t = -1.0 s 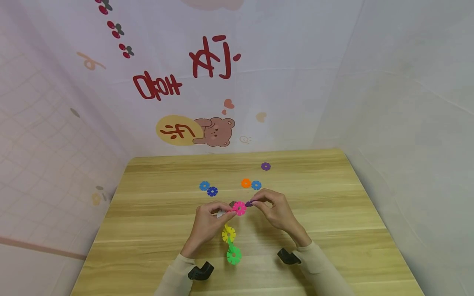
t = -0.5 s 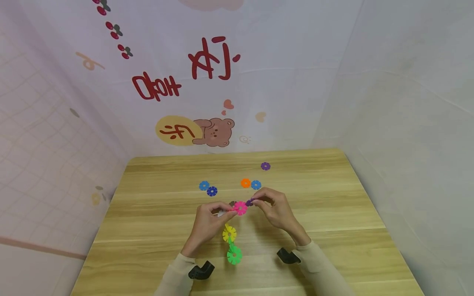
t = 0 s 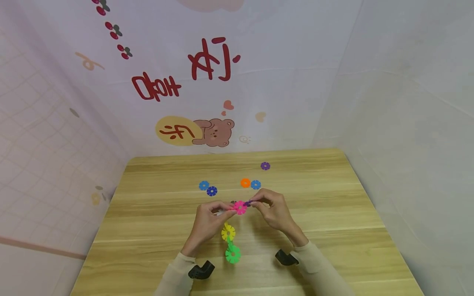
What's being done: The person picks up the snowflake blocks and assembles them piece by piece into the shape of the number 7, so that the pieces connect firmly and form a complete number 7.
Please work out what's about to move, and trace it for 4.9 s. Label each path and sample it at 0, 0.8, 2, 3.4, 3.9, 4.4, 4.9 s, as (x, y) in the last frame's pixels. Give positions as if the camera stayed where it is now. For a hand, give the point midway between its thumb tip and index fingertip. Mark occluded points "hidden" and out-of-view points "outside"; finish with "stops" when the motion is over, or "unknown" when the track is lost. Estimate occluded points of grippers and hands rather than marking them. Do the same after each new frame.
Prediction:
green, yellow and pink snowflake block chain: (228, 233) (229, 237) (220, 239) (214, 237) (214, 238) (216, 237) (222, 237)
purple snowflake block: (247, 203) (247, 209) (238, 209) (231, 206) (231, 207) (233, 206) (236, 205)
purple snowflake block: (265, 166) (265, 166) (265, 166) (264, 168) (265, 168) (267, 170) (265, 178)
left hand: (235, 214) (236, 218) (229, 215) (221, 213) (221, 214) (223, 213) (226, 212)
right hand: (251, 206) (250, 211) (266, 184) (265, 166) (266, 168) (267, 170) (266, 177)

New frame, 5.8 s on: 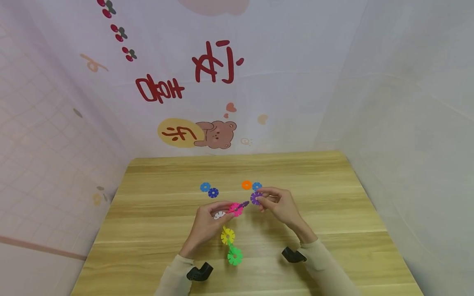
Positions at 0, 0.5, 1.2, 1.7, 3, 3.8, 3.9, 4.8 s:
green, yellow and pink snowflake block chain: (227, 236) (226, 240) (230, 237) (230, 239) (215, 243) stops
purple snowflake block: (244, 205) (242, 212) (245, 208) (244, 209) (225, 208) stops
purple snowflake block: (256, 198) (251, 206) (254, 202) (251, 204) (232, 203) (226, 204) (226, 204) (230, 204)
left hand: (234, 211) (234, 216) (238, 213) (236, 215) (220, 215) (214, 217) (214, 216) (218, 216)
right hand: (257, 197) (253, 205) (254, 202) (252, 204) (255, 197) (256, 188) stops

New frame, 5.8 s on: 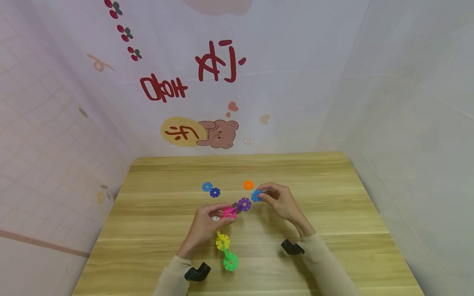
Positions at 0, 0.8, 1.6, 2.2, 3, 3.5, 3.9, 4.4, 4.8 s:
green, yellow and pink snowflake block chain: (223, 242) (225, 241) (228, 241) (229, 243) (229, 241) (223, 252) (215, 254) (195, 253) (183, 253)
purple snowflake block: (237, 209) (241, 209) (245, 210) (245, 213) (244, 210) (234, 217) (225, 218) (200, 216) (184, 216)
purple snowflake block: (244, 204) (248, 205) (252, 205) (253, 209) (252, 207) (242, 214) (231, 214) (205, 210) (189, 209)
light blue snowflake block: (256, 196) (257, 199) (260, 200) (260, 202) (260, 202) (248, 207) (238, 207) (211, 202) (194, 201)
left hand: (232, 215) (237, 215) (240, 215) (241, 217) (242, 214) (241, 216) (231, 217) (204, 214) (188, 213)
right hand: (258, 196) (259, 201) (263, 201) (262, 204) (262, 204) (251, 209) (241, 205) (228, 192) (215, 187)

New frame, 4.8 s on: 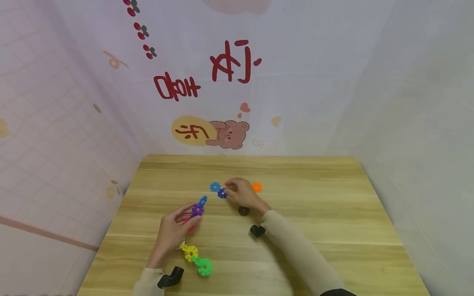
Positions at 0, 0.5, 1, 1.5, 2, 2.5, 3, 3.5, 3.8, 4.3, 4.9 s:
green, yellow and pink snowflake block chain: (190, 253) (184, 254) (183, 255) (191, 252) (205, 249) (213, 247) (216, 244) (217, 242) (218, 242) (220, 247) (211, 250)
purple snowflake block: (193, 216) (185, 217) (184, 218) (192, 216) (207, 212) (220, 211) (227, 209) (231, 208) (234, 209) hidden hidden
purple snowflake block: (198, 210) (190, 211) (188, 212) (197, 209) (212, 206) (226, 206) (234, 206) (239, 206) (242, 207) (241, 210) (229, 212)
light blue snowflake block: (203, 201) (194, 202) (193, 202) (203, 200) (217, 198) (233, 199) (241, 200) (246, 201) (249, 204) (247, 206) (235, 207)
light blue snowflake block: (215, 187) (216, 187) (215, 187) (218, 188) (231, 186) (243, 190) (249, 195) (254, 196) (255, 199) (254, 202) (243, 202)
left hand: (197, 213) (187, 214) (186, 215) (196, 212) (211, 208) (225, 208) (233, 209) (238, 209) (241, 210) (242, 213) (232, 216)
right hand: (224, 188) (215, 186) (214, 188) (216, 188) (229, 185) (243, 189) (248, 194) (255, 197) (256, 199) (255, 202) (258, 196)

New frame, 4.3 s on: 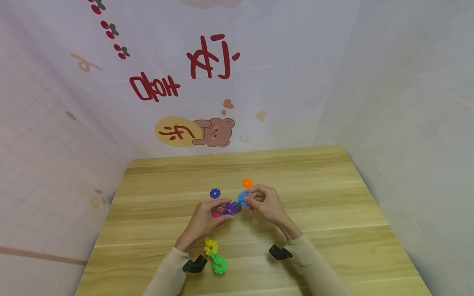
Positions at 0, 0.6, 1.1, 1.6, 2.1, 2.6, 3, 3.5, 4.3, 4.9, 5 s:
green, yellow and pink snowflake block chain: (211, 247) (202, 252) (202, 254) (204, 254) (205, 254) (209, 252) (210, 253) (206, 251) (207, 253) (198, 251) (197, 251)
purple snowflake block: (230, 209) (219, 212) (216, 211) (217, 212) (217, 212) (221, 210) (224, 211) (226, 210) (226, 213) (219, 211) (219, 212)
light blue snowflake block: (236, 204) (225, 206) (221, 204) (222, 205) (222, 205) (226, 203) (229, 205) (231, 205) (231, 208) stops
light blue snowflake block: (243, 199) (231, 200) (227, 198) (228, 198) (228, 198) (232, 196) (236, 199) (238, 199) (239, 204) stops
orange snowflake block: (247, 183) (247, 183) (247, 183) (247, 182) (248, 183) (253, 187) (252, 189) (250, 192) (246, 196) (245, 201) (244, 201)
left hand: (232, 211) (222, 215) (218, 213) (219, 214) (220, 213) (224, 212) (227, 213) stops
right hand: (244, 199) (248, 193) (248, 184) (245, 183) (247, 184) (252, 186) (253, 188) (251, 192) (247, 198) (246, 203) (246, 204)

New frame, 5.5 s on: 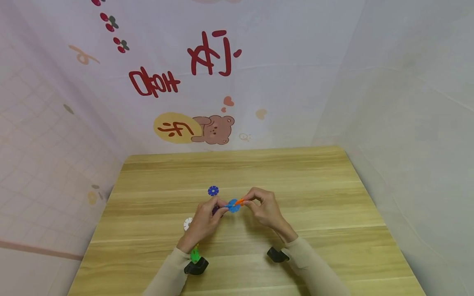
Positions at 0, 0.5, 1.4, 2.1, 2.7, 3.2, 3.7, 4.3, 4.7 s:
green, yellow and pink snowflake block chain: (196, 249) (193, 247) (182, 256) (163, 257) (155, 251) (157, 251) (165, 250) (169, 230) (172, 229)
purple snowflake block: (216, 210) (213, 211) (204, 211) (179, 207) (164, 205) (167, 206) (178, 205) (198, 204) (204, 205)
light blue snowflake block: (233, 206) (231, 206) (217, 210) (192, 206) (178, 200) (180, 201) (191, 201) (211, 203) (217, 203)
orange snowflake block: (240, 201) (235, 202) (224, 203) (198, 197) (182, 191) (185, 192) (197, 193) (217, 196) (222, 196)
dark blue snowflake block: (213, 191) (213, 191) (213, 191) (213, 191) (212, 191) (214, 191) (222, 186) (231, 191) (231, 193)
left hand: (227, 211) (227, 206) (220, 208) (193, 203) (177, 196) (180, 197) (192, 198) (213, 200) (218, 201)
right hand: (241, 204) (237, 203) (228, 200) (217, 190) (211, 191) (214, 192) (223, 186) (234, 189) (233, 191)

